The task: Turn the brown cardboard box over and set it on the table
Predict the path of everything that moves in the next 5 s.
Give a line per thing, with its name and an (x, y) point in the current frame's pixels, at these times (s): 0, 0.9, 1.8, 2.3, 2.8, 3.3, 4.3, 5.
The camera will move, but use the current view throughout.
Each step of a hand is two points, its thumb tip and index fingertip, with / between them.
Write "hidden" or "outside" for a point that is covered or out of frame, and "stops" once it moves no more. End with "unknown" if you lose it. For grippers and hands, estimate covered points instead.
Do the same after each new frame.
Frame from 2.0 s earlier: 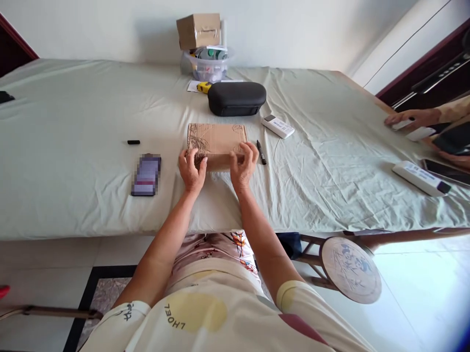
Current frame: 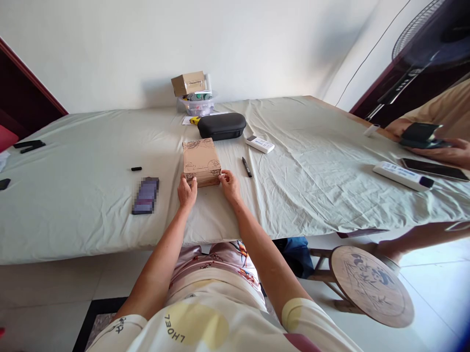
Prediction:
right hand: (219, 175)/(219, 174) (206, 182)/(217, 170) (216, 181)/(217, 171) stops

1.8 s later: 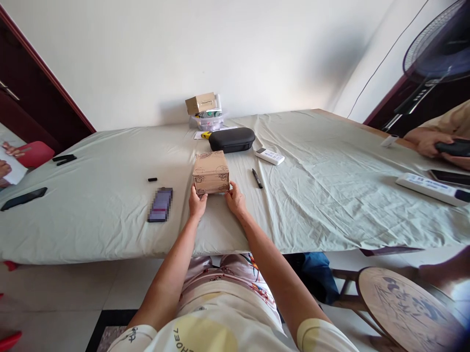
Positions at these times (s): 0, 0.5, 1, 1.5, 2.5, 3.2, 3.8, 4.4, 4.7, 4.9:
brown cardboard box with ornate corner print: (211, 173) (210, 173) (210, 174) (211, 173) (212, 174) (213, 174) (212, 176) (219, 177) stops
left hand: (205, 194)/(196, 183) (204, 193)/(195, 182) (204, 194)/(196, 183) (205, 194)/(196, 183) (206, 195)/(198, 184) (212, 194)/(199, 186) (200, 197)/(192, 185) (211, 192)/(202, 181) (211, 190)/(208, 184) (205, 190)/(205, 183)
right hand: (226, 193)/(227, 182) (226, 193)/(226, 182) (226, 193)/(226, 183) (226, 193)/(226, 183) (226, 194)/(227, 183) (223, 192)/(229, 187) (220, 193)/(226, 201) (226, 191)/(224, 185) (204, 202)/(204, 187) (227, 186)/(231, 175)

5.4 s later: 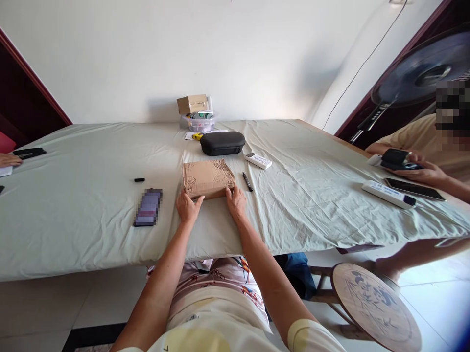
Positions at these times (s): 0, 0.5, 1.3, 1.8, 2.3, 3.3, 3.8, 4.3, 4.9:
left hand: (200, 196)/(185, 187) (195, 198)/(188, 191) (195, 197)/(188, 191) (192, 192)/(185, 185) (191, 192)/(183, 183) (206, 196)/(209, 183) (193, 193)/(189, 182) (188, 193)/(188, 190) (188, 193)/(187, 192)
right hand: (227, 188)/(228, 188) (226, 189)/(228, 190) (227, 196)/(228, 188) (232, 186)/(240, 178) (237, 187)/(240, 177) (224, 190)/(221, 178) (229, 188)/(229, 174) (230, 189)/(232, 173) (226, 192)/(237, 176)

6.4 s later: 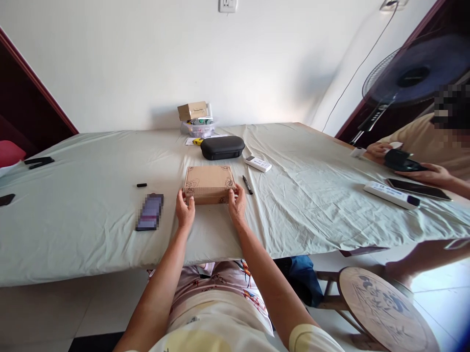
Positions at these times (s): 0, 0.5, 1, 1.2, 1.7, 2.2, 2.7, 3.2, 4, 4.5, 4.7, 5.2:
left hand: (190, 196)/(184, 190) (191, 198)/(188, 195) (191, 200)/(189, 194) (190, 200)/(188, 195) (190, 200)/(188, 195) (189, 200)/(187, 196) (189, 200)/(187, 196) (185, 204)/(187, 196) (186, 197)/(184, 191) (190, 198)/(187, 192) (191, 198)/(188, 189) (198, 200)/(200, 191)

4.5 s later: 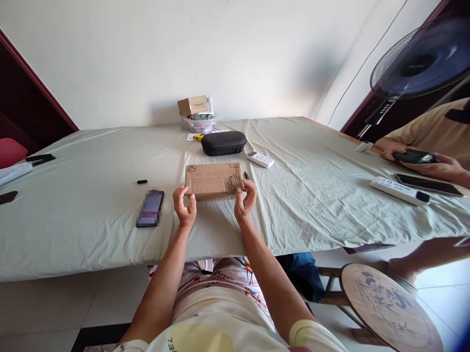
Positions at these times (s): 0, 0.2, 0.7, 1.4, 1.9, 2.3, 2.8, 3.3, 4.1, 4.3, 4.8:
brown cardboard box with ornate corner print: (214, 181) (214, 186) (214, 185) (213, 184) (208, 185) (208, 180) (207, 179) (202, 175) (207, 178) (207, 178) (212, 175)
left hand: (190, 195)/(187, 188) (191, 194)/(188, 186) (199, 196)/(201, 187) (203, 197)/(207, 186) (209, 197)/(199, 183) (212, 202)/(204, 185) (212, 199)/(204, 186) (191, 190)/(184, 187) (200, 197)/(191, 183) (200, 198)/(195, 184) (201, 195)/(196, 189)
right hand: (240, 189)/(241, 183) (240, 187)/(239, 182) (237, 186)/(241, 179) (227, 189)/(225, 180) (224, 196)/(222, 186) (211, 201)/(206, 190) (230, 190)/(230, 178) (227, 187)/(226, 185) (225, 189)/(224, 193) (224, 190)/(223, 193) (232, 188)/(231, 186)

